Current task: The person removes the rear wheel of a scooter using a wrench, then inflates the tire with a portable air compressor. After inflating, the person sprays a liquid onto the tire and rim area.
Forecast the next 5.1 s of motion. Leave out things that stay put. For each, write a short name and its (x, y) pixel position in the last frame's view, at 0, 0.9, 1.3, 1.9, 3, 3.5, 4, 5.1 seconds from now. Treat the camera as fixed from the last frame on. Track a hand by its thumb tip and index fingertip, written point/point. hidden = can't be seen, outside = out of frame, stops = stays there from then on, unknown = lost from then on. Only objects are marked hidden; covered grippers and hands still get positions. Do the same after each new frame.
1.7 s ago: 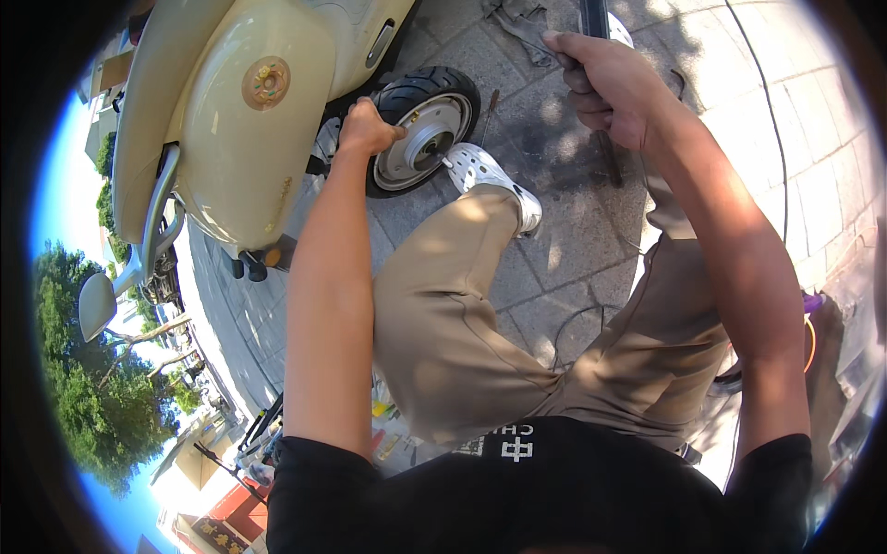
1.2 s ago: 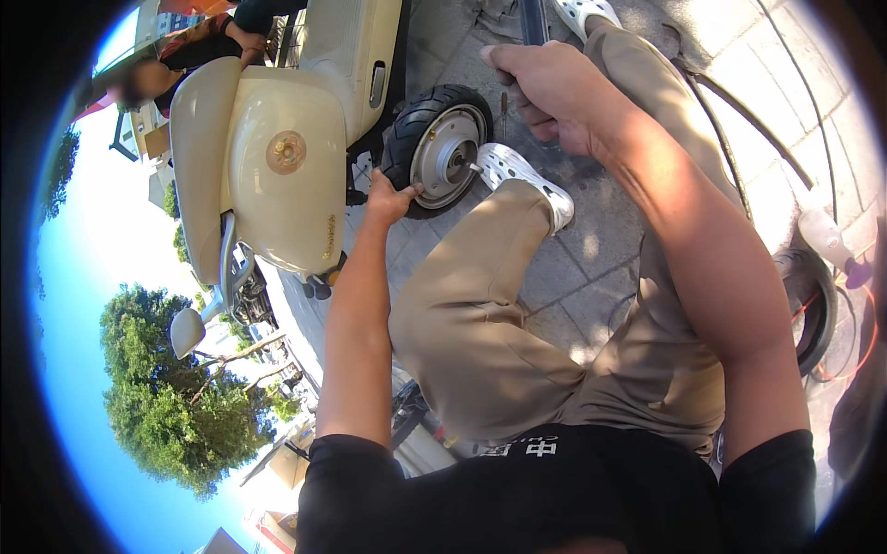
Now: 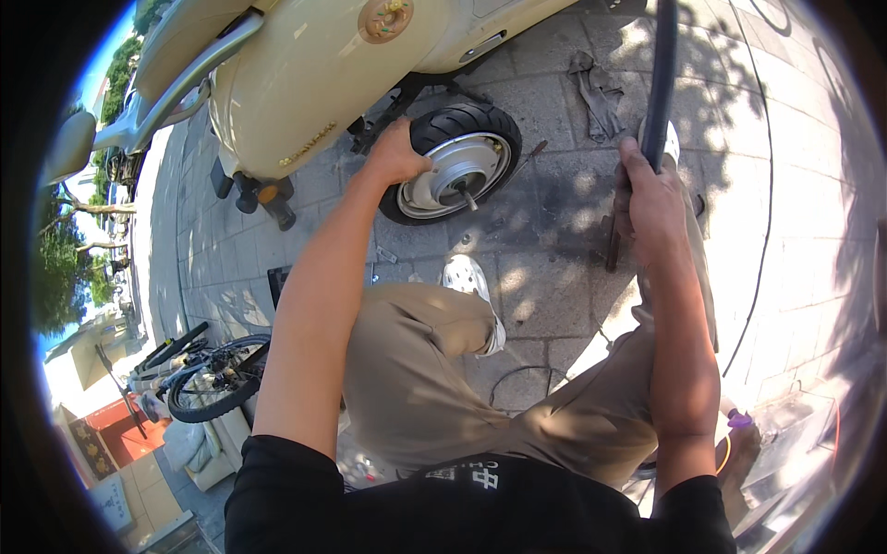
long dark metal tire lever: (661, 90) (543, 161) (666, 125) (597, 161) (614, 118) (618, 155) (684, 87) (626, 182)
left hand: (430, 160)/(412, 120) (445, 157)/(434, 116) (425, 187)/(390, 142) (433, 172)/(402, 127) (442, 171)/(416, 122) (435, 174)/(413, 132) (433, 178)/(409, 138) (427, 169)/(403, 128)
right hand: (636, 141)/(633, 183) (573, 160)/(567, 186) (623, 139)/(624, 167) (578, 169)/(597, 195) (578, 155)/(593, 168) (579, 181)/(598, 201) (711, 39)/(693, 82) (586, 208)/(596, 223)

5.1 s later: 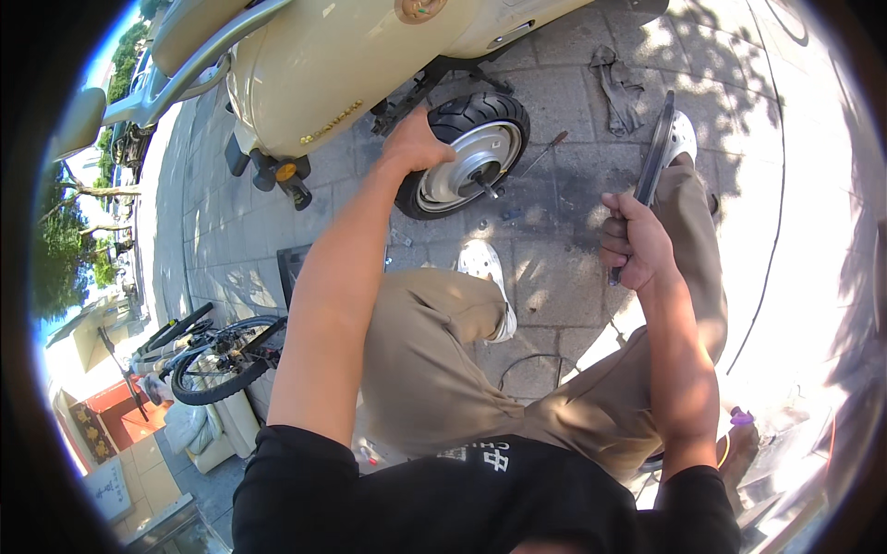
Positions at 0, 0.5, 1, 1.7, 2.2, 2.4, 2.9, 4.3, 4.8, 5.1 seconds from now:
scooter wheel with black tire and silver hub: (464, 157) (445, 151) (427, 161) stops
long dark metal tire lever: (649, 177) (632, 186) (529, 178) (338, 427) (351, 405) (341, 385) hidden hidden hidden hidden
tire inflator gun with gauge and orange hose: hidden hidden hidden hidden hidden hidden hidden outside (504, 546) (489, 532)
left hand: (447, 154)/(423, 112) (421, 138)/(403, 106) (547, 277)/(508, 231) (345, 405)/(356, 406) (355, 377)/(361, 378) (331, 379)/(331, 386) (296, 370)/(312, 370) (733, 43)/(751, 65) unknown
right hand: (609, 200)/(617, 215) (594, 203)/(602, 216) (542, 274)/(562, 279) (357, 471)/(350, 457) (338, 440)/(346, 424) (300, 433)/(310, 413) (667, 431)/(674, 421) outside (485, 516)/(480, 511) (451, 495)/(443, 491)

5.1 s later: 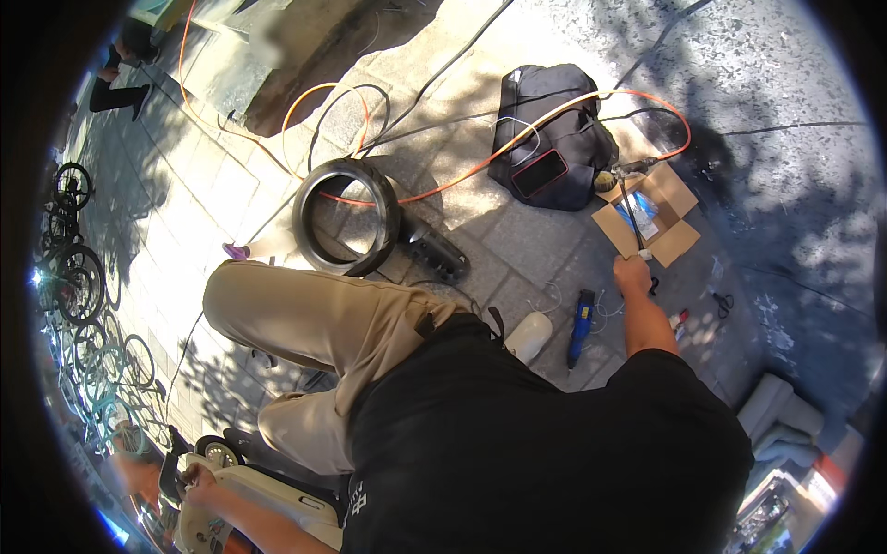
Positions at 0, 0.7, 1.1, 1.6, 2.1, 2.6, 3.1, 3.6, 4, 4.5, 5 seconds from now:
tire inflator gun with gauge and orange hose: (618, 176) (601, 166) (245, 358) (158, 315) (207, 478) (244, 532) outside (181, 533) (251, 468) (222, 423) (270, 431)
smartphone in red case: (539, 173) (539, 173) (539, 173) (539, 173) (539, 173) (529, 169) (537, 162) (512, 183) hidden hidden hidden
left hand: (173, 484)/(175, 479) (198, 536)/(199, 529) (231, 544)/(236, 537) (265, 550)/(262, 540) (186, 516)/(189, 499) outside/(218, 549) outside outside (204, 481)/(208, 467) (277, 512)/(270, 528) outside
right hand: (622, 256)/(630, 259) (613, 161)/(615, 163) (448, 176)/(448, 197) (120, 472)/(128, 465) (209, 348)/(193, 324) (540, 179)/(528, 153) (563, 174)/(550, 158) (375, 126)/(378, 120) (245, 542)/(224, 545) (154, 488)/(164, 490) unknown

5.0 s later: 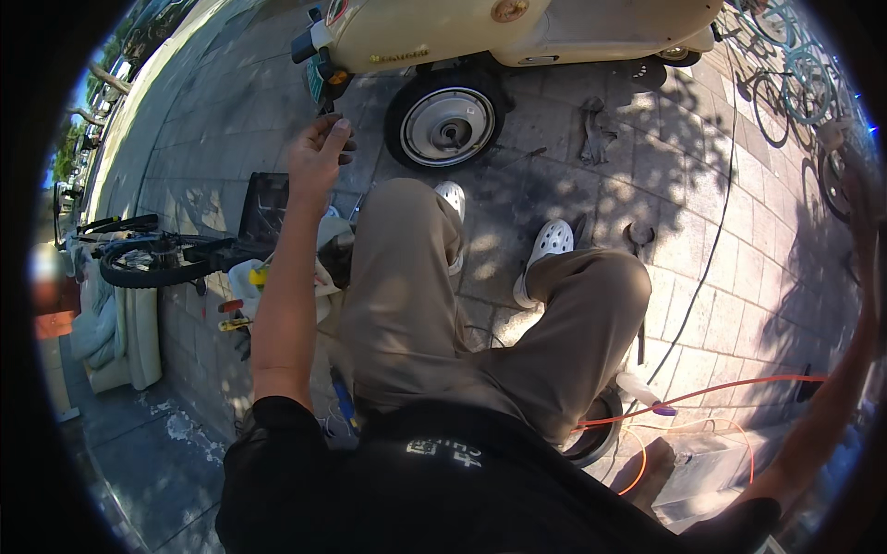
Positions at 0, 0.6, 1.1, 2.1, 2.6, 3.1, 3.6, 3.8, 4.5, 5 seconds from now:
scooter wheel with black tire and silver hub: (445, 122) (445, 122) (445, 122) (445, 122) (445, 122) (445, 122) (445, 122) (445, 122) (421, 131) (422, 131)
tire inflator gun with gauge and orange hose: (606, 269) (559, 216) (503, 222) (497, 225) (499, 229) (503, 222) (525, 214) (526, 214) (530, 221) (530, 222)
left hand: (336, 124)/(334, 122) (442, 143)/(434, 143) (452, 170)/(446, 173) (456, 168)/(461, 167) (452, 175)/(457, 166) (496, 187)/(497, 201) (487, 168)/(494, 186) (436, 123)/(430, 120) (401, 120)/(383, 104) (395, 122)/(382, 106)

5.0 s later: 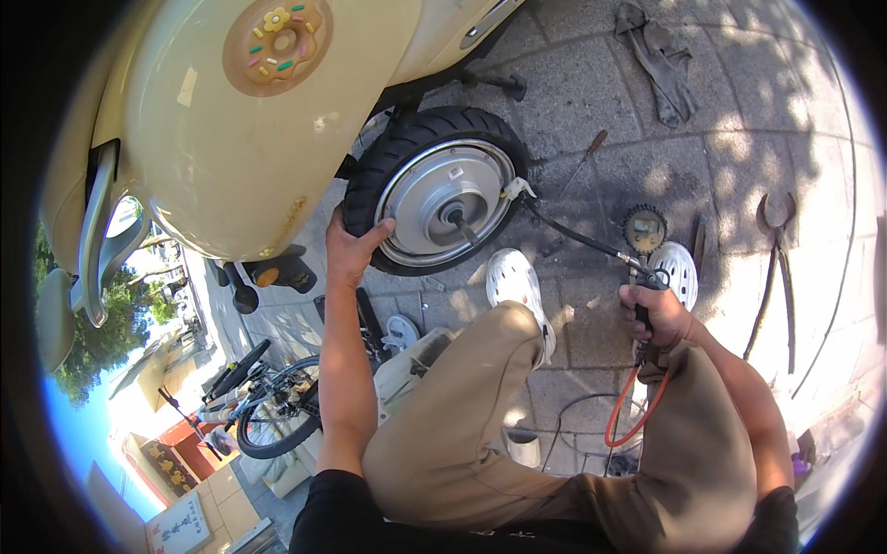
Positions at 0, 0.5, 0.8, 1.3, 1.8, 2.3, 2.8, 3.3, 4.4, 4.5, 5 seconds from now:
scooter wheel with black tire and silver hub: (437, 193) (437, 192) (436, 191) (438, 192) (437, 192) (447, 192) (447, 192) (447, 192) (448, 204) (450, 205) (458, 204)
left hand: (389, 223)/(365, 201) (390, 223)/(366, 202) (389, 223)/(366, 202) (388, 223)/(365, 202) (381, 222)/(361, 199) (374, 219)/(335, 207) (639, 220)/(639, 227) (587, 221)/(575, 203) (417, 236)/(363, 206) (429, 235)/(374, 201) (443, 240)/(388, 211)
right hand: (624, 289)/(633, 304) (626, 288)/(633, 301) (626, 288)/(634, 300) (624, 287)/(628, 299) (624, 284)/(615, 278) (627, 282)/(618, 282) (613, 296)/(607, 294) (616, 292)/(609, 294) (635, 286)/(633, 300) (636, 283)/(631, 296) (638, 278)/(635, 290)

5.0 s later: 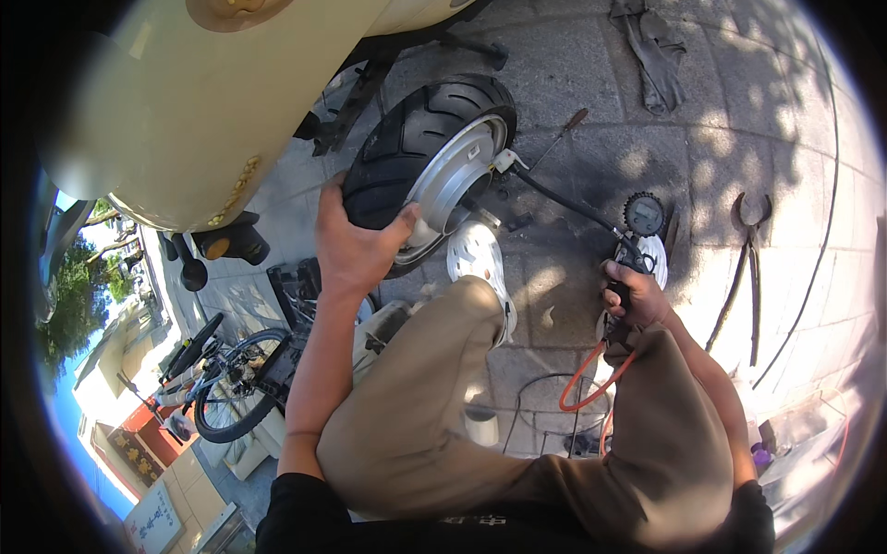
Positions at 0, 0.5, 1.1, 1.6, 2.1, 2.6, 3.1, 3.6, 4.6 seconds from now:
scooter wheel with black tire and silver hub: (430, 172) (418, 172) stops
left hand: (413, 209)/(354, 175) (394, 200)/(334, 174) (393, 196)/(341, 168) unknown
right hand: (611, 262)/(607, 273) (605, 259)/(604, 273) (604, 261)/(610, 281) (605, 261)/(612, 283) (602, 264)/(610, 286) (605, 261)/(592, 256) (604, 263)/(592, 256) (601, 263)/(603, 277) (604, 263)/(608, 282)

